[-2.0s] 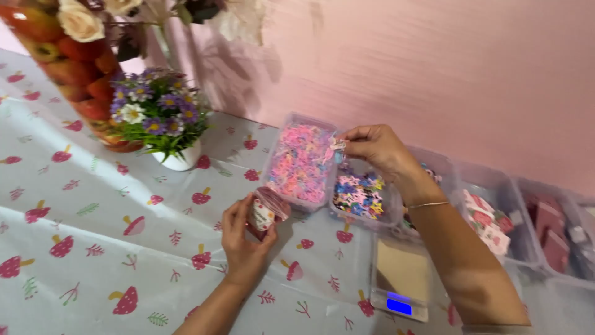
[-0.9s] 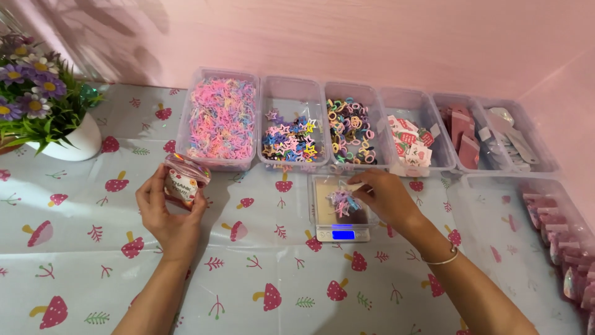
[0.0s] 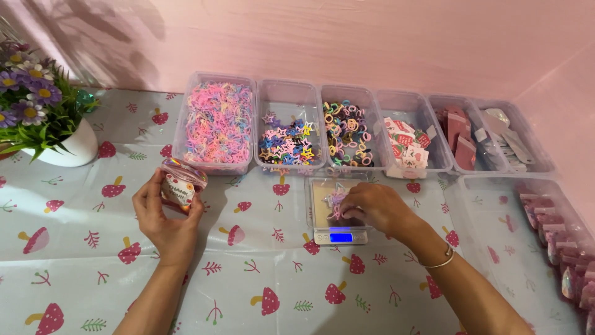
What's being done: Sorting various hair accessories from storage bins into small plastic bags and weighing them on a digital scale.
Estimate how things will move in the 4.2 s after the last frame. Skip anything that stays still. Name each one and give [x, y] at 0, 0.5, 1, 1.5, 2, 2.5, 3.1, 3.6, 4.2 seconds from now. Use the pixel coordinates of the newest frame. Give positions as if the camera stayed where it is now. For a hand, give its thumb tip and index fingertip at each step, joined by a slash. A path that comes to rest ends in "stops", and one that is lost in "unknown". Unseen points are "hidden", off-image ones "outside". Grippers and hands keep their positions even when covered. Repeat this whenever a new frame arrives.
right hand: [345, 217]/[346, 213] [343, 222]/[344, 220] [341, 221]/[345, 218] [344, 216]/[347, 216] [340, 216]/[337, 217] [336, 210]/[337, 206] [335, 218]/[336, 212] [327, 209]/[332, 210] [334, 212]/[339, 212]

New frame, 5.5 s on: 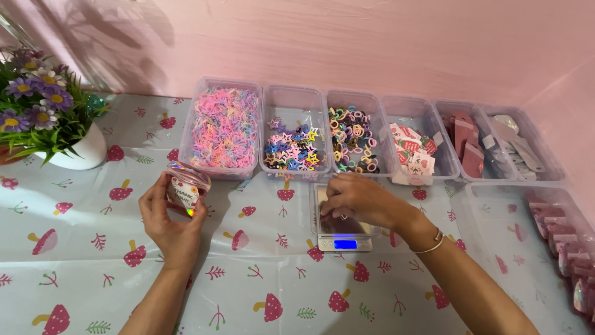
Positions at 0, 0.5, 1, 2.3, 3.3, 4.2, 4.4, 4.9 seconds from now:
right hand: [332, 218]/[329, 213] [324, 225]/[325, 218] [322, 215]/[332, 216] [321, 221]/[327, 215] [326, 229]/[332, 220] [329, 225]/[332, 214] [329, 223]/[331, 213] [353, 207]/[356, 204]

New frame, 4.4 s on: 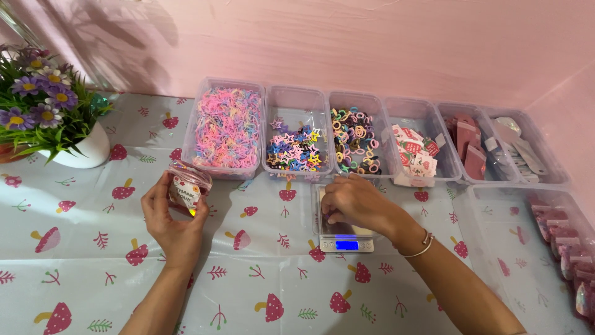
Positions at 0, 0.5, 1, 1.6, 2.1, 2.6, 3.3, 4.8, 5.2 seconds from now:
small pinch of pastel hair elastics: hidden hidden hidden hidden hidden hidden hidden [231, 136] [288, 140]
right hand: [330, 223]/[333, 214] [355, 207]/[358, 205] [416, 201]/[402, 197] [361, 219]/[346, 205] [335, 158]/[341, 159] [240, 158]/[229, 152] [235, 154]/[232, 152] [231, 143]/[228, 135] [290, 144]/[286, 136]

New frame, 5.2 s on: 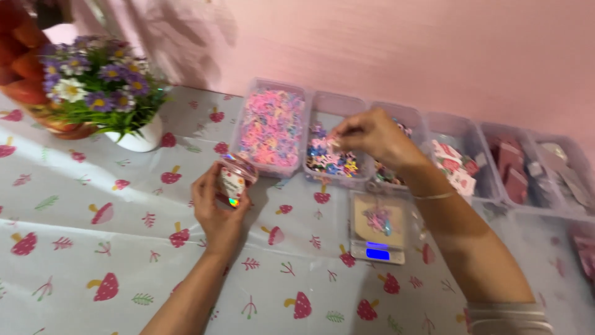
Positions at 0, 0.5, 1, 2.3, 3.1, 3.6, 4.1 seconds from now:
small pinch of pastel hair elastics: [333, 141] [378, 212] hidden hidden hidden hidden hidden
left hand: [245, 192]/[216, 164] [246, 193]/[218, 164] [250, 193]/[225, 164] [249, 193]/[224, 165] [249, 193]/[222, 165] [249, 193]/[223, 165] [254, 195]/[229, 166]
right hand: [334, 146]/[331, 138] [388, 225]/[385, 215] [414, 207]/[409, 199] [411, 211]/[404, 207] [413, 217]/[402, 210] [409, 216]/[394, 209] [375, 221]/[371, 215]

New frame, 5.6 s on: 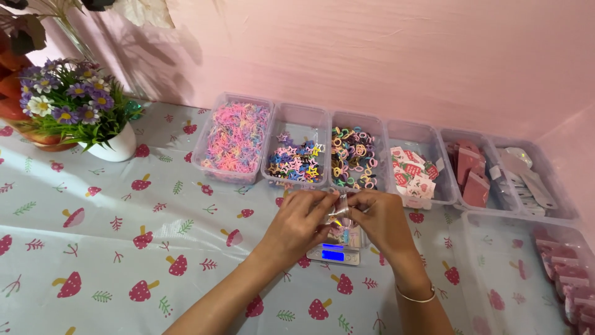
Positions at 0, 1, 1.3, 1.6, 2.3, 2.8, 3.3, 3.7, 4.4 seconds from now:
small pink holographic pouch with thank-you label: [335, 210] [310, 215] [314, 215] [321, 206] [328, 198] [327, 200] [330, 202] [335, 207] [339, 206]
left hand: [330, 222]/[335, 196] [306, 228]/[298, 202] [309, 228]/[305, 200] [320, 219]/[322, 190] [319, 216]/[321, 180] [322, 216]/[324, 184] [321, 221]/[326, 186] [329, 227]/[336, 191] [331, 222]/[336, 191]
right hand: [340, 212]/[341, 208] [356, 235]/[339, 211] [343, 211]/[343, 205] [339, 208]/[335, 201] [338, 236]/[335, 229] [351, 241]/[333, 220] [356, 211]/[353, 206] [341, 209]/[338, 198] [358, 204]/[356, 195]

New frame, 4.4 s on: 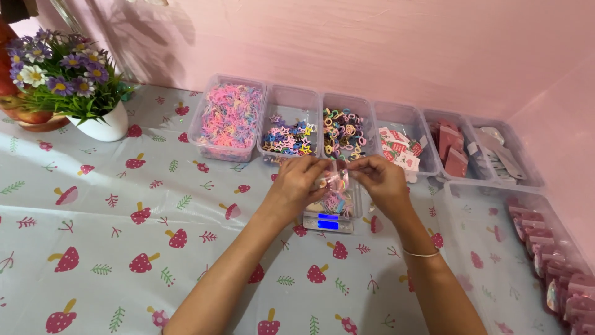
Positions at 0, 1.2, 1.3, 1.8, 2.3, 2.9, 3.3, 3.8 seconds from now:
bunch of pastel hair elastics: [336, 202] [339, 191] [342, 183] [338, 180] hidden hidden hidden hidden
right hand: [351, 174]/[349, 166] [343, 196]/[339, 188] [348, 191]/[345, 181] [337, 186]/[336, 175] [338, 183]/[338, 168] [340, 182]/[340, 149] [347, 173]/[351, 145] [345, 181]/[348, 144]

